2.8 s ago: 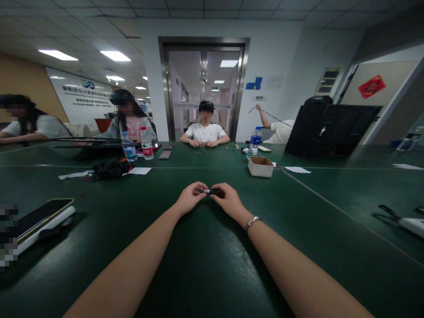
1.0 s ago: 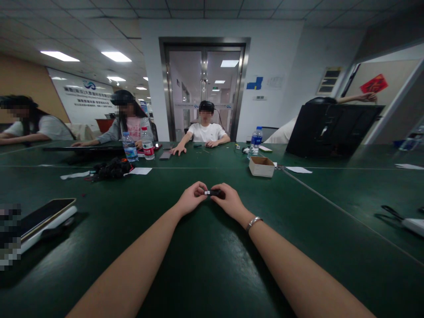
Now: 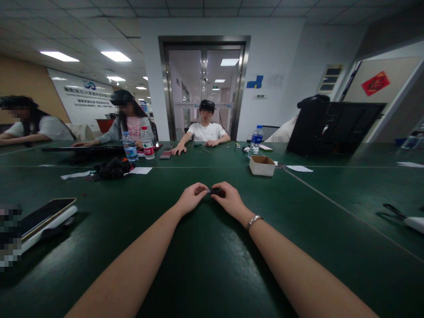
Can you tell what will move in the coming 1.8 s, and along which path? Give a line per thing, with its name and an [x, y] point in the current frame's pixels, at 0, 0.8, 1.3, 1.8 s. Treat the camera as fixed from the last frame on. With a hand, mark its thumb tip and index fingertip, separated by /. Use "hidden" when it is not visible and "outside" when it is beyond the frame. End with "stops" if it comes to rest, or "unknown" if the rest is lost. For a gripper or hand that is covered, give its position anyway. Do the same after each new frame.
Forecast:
left hand: [207, 192]/[208, 190] [204, 185]/[205, 196] [206, 186]/[202, 200] [206, 190]/[207, 186]

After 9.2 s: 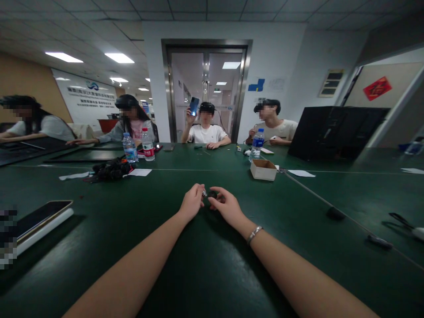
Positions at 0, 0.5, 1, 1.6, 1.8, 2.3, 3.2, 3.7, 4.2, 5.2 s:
left hand: [204, 185]/[205, 193] [207, 194]/[208, 188] [206, 192]/[208, 189] [210, 194]/[208, 190] [211, 195]/[209, 191] [211, 191]/[208, 196] [209, 190]/[208, 189] [207, 188]/[204, 199] [210, 193]/[207, 194] [209, 191]/[209, 193]
right hand: [210, 199]/[210, 190] [211, 199]/[215, 192] [211, 201]/[213, 193] [210, 201]/[212, 193] [211, 201]/[211, 194] [212, 202]/[211, 194] [216, 190]/[214, 193] [213, 194]/[212, 192] [215, 192]/[213, 192] [215, 191]/[214, 192]

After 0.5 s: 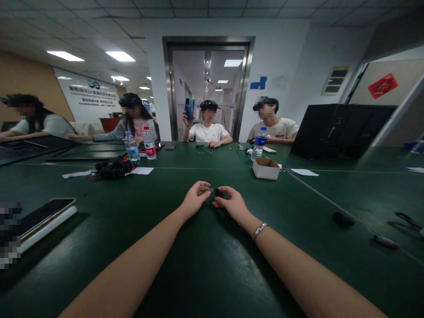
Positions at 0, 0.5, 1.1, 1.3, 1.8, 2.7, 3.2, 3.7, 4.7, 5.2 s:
left hand: [210, 193]/[210, 186] [208, 190]/[210, 187] [213, 192]/[210, 188] [214, 193]/[211, 190] [213, 190]/[210, 194] [212, 189]/[210, 188] [209, 186]/[206, 198] [213, 191]/[210, 193] stops
right hand: [214, 198]/[217, 191] [213, 199]/[215, 192] [213, 200]/[214, 192] [213, 200]/[214, 192] [215, 200]/[213, 192] [219, 188]/[217, 191] stops

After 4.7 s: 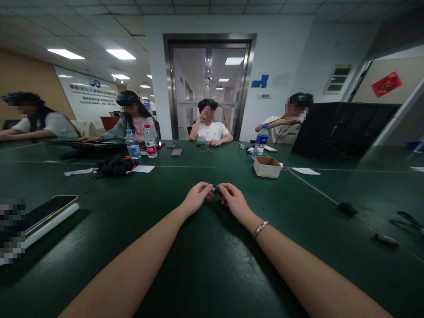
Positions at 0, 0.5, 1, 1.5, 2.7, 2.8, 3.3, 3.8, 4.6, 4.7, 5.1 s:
right hand: [219, 187]/[217, 188] [218, 188]/[217, 189] [219, 187]/[217, 189] [220, 187]/[218, 188] [219, 187]/[217, 189] [219, 187]/[217, 189] [215, 194]/[212, 190] stops

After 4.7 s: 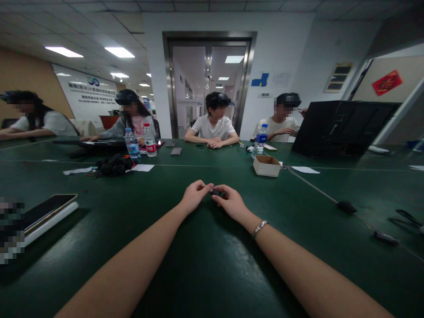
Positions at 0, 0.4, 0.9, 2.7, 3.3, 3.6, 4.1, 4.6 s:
small black USB device: [217, 192] [218, 190] [216, 188] [318, 205] [216, 198] [218, 194] [224, 187] [215, 187]
left hand: [212, 185]/[208, 191] [213, 187]/[214, 183] [206, 178]/[215, 181] [82, 216]/[80, 219] [143, 206]/[156, 198] [223, 209]/[220, 196] [219, 193]/[219, 190] [206, 185]/[205, 181]
right hand: [213, 197]/[212, 190] [214, 195]/[214, 189] [215, 190]/[219, 180] [309, 202]/[307, 203] [213, 199]/[213, 199] [221, 184]/[219, 187] [225, 179]/[226, 181] [215, 188]/[216, 183]

